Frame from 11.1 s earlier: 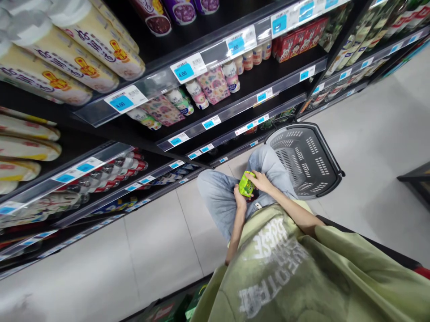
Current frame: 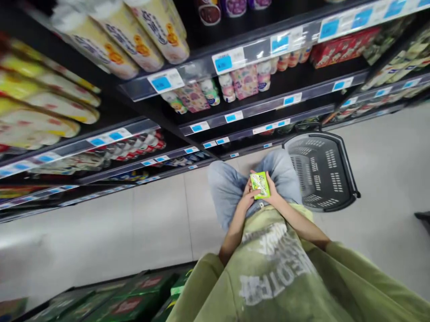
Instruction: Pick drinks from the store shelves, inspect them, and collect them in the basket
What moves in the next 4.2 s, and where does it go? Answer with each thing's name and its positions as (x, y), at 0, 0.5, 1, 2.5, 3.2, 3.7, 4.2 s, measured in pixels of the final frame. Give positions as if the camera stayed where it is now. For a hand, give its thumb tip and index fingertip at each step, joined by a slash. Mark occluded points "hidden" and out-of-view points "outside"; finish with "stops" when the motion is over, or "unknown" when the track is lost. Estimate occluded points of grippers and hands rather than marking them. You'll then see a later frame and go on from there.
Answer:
left hand: (261, 191)/(256, 177) (261, 190)/(256, 178) (261, 186)/(253, 174) (253, 180)/(253, 177) (256, 180)/(254, 176) (252, 177)/(252, 176) (256, 179)/(253, 175)
right hand: (263, 169)/(250, 171) (263, 169)/(251, 171) (265, 170)/(255, 170) (259, 172)/(260, 175) (260, 171)/(260, 175) (259, 171)/(257, 173) (266, 169)/(263, 173)

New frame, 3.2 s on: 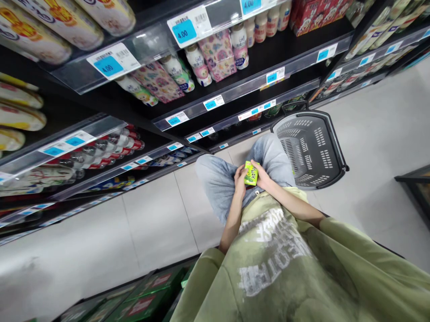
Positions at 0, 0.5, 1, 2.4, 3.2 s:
green drink carton: (251, 174) (246, 171) (249, 170) (249, 172) (297, 153)
left hand: (247, 169)/(245, 166) (243, 167)/(243, 165) (247, 168)/(244, 165) (252, 179)/(246, 164) (251, 178)/(253, 172)
right hand: (250, 160)/(251, 163) (249, 160)/(248, 162) (256, 157)/(253, 161) (250, 160)/(249, 164) (296, 158)/(301, 150)

